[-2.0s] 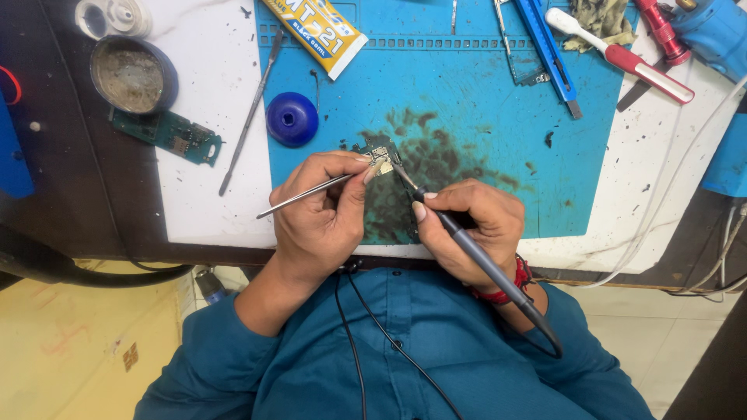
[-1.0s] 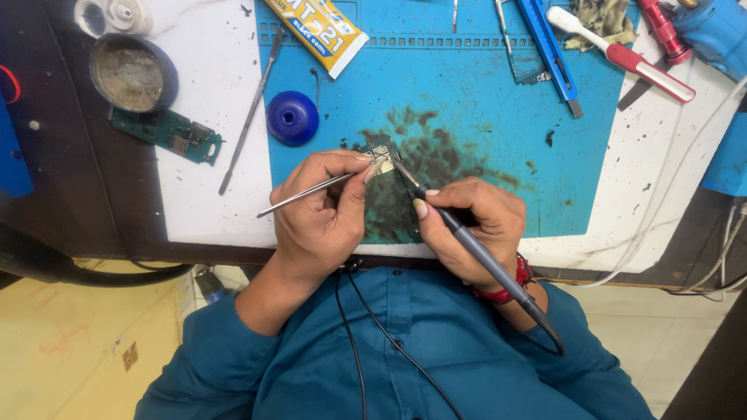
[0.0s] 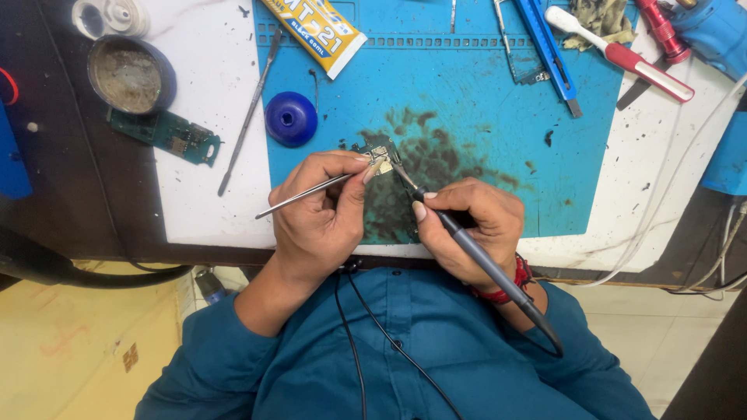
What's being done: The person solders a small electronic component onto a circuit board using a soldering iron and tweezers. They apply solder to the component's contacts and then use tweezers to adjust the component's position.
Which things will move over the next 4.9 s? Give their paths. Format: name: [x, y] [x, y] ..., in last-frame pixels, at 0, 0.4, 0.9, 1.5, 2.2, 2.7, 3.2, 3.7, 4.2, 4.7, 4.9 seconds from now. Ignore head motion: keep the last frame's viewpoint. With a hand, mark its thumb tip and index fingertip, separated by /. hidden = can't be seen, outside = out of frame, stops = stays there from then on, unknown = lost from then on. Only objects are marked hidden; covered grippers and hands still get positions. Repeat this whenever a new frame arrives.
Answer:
grey soldering iron: [465, 240] [465, 240] [468, 241] [471, 242] [472, 242] [451, 239] [457, 241] [436, 216] [427, 185] [440, 184] [438, 188]
metal tweezers: [319, 188] [319, 188] [319, 188] [319, 187] [318, 186] [283, 201] [280, 215] [273, 208] [294, 193] [312, 182] [315, 183]
L-shaped green phone circuit board: [386, 167] [386, 167] [386, 167] [386, 167] [386, 167] [385, 168] [401, 184] [406, 177] [397, 144] [399, 147] [393, 152]
left hand: [364, 168]/[359, 160] [363, 168]/[359, 161] [365, 169]/[360, 161] [364, 168]/[359, 160] [364, 168]/[359, 160] [341, 183]/[319, 169] [331, 194]/[310, 185] [318, 187]/[297, 176] [350, 176]/[330, 160] [366, 165]/[358, 151] [369, 166]/[362, 155]
right hand: [421, 204]/[433, 200] [420, 205]/[433, 201] [422, 205]/[434, 202] [425, 204]/[438, 202] [427, 207]/[441, 205] [411, 232]/[426, 185] [407, 231]/[451, 185] [381, 219]/[425, 162] [440, 174]/[419, 150] [406, 182]/[424, 148] [413, 183]/[417, 157]

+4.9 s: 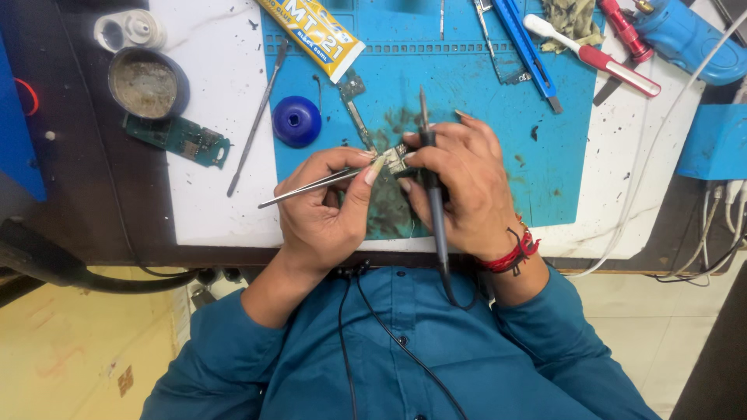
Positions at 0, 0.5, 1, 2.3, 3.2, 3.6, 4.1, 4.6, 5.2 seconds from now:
grey soldering iron: [433, 187] [461, 226] [455, 227] [463, 228] stops
right hand: [410, 184]/[414, 158] [422, 193]/[436, 182] [416, 195]/[430, 189] [422, 197]/[435, 192] [424, 194]/[437, 189] stops

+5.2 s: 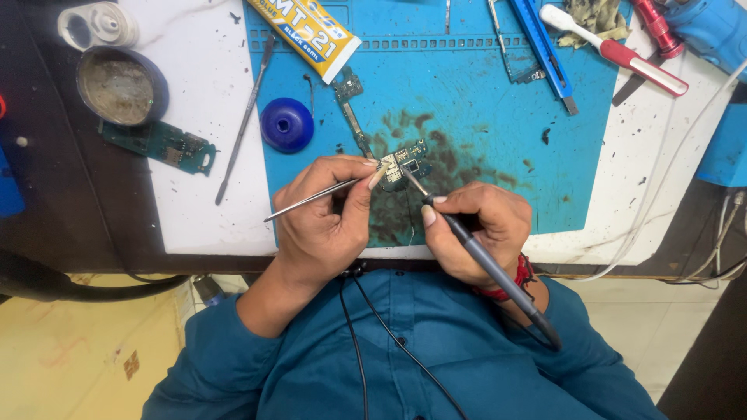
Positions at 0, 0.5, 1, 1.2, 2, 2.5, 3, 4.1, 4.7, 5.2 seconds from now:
grey soldering iron: [472, 245] [468, 244] [464, 243] [460, 243] [475, 225] [462, 243] [464, 244] [462, 245] [470, 230] [471, 242]
right hand: [429, 208]/[445, 204] [422, 204]/[438, 201] [418, 203]/[435, 200] [417, 204]/[434, 202] [435, 193]/[455, 174] [423, 199]/[437, 199] [422, 198]/[436, 198] [420, 198]/[430, 196] [431, 196]/[453, 183] [436, 199]/[448, 200]

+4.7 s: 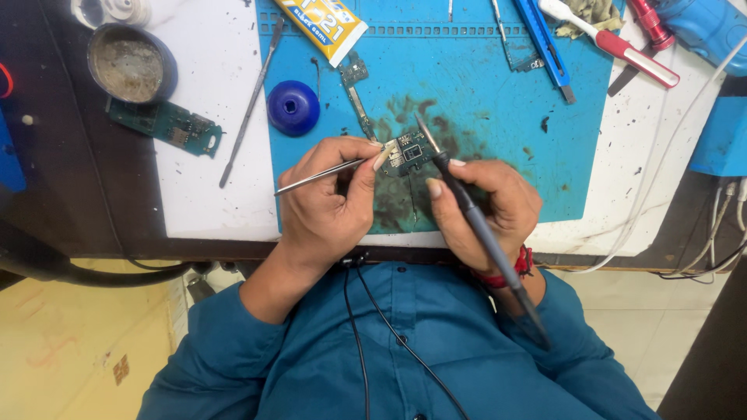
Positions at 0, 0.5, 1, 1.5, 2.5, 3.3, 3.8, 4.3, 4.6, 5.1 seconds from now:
grey soldering iron: [475, 216] [476, 228] [472, 228] [465, 234] [466, 231] [460, 234] stops
right hand: [437, 182]/[458, 169] [441, 186]/[453, 187] [435, 186]/[451, 189] [430, 190]/[446, 191] stops

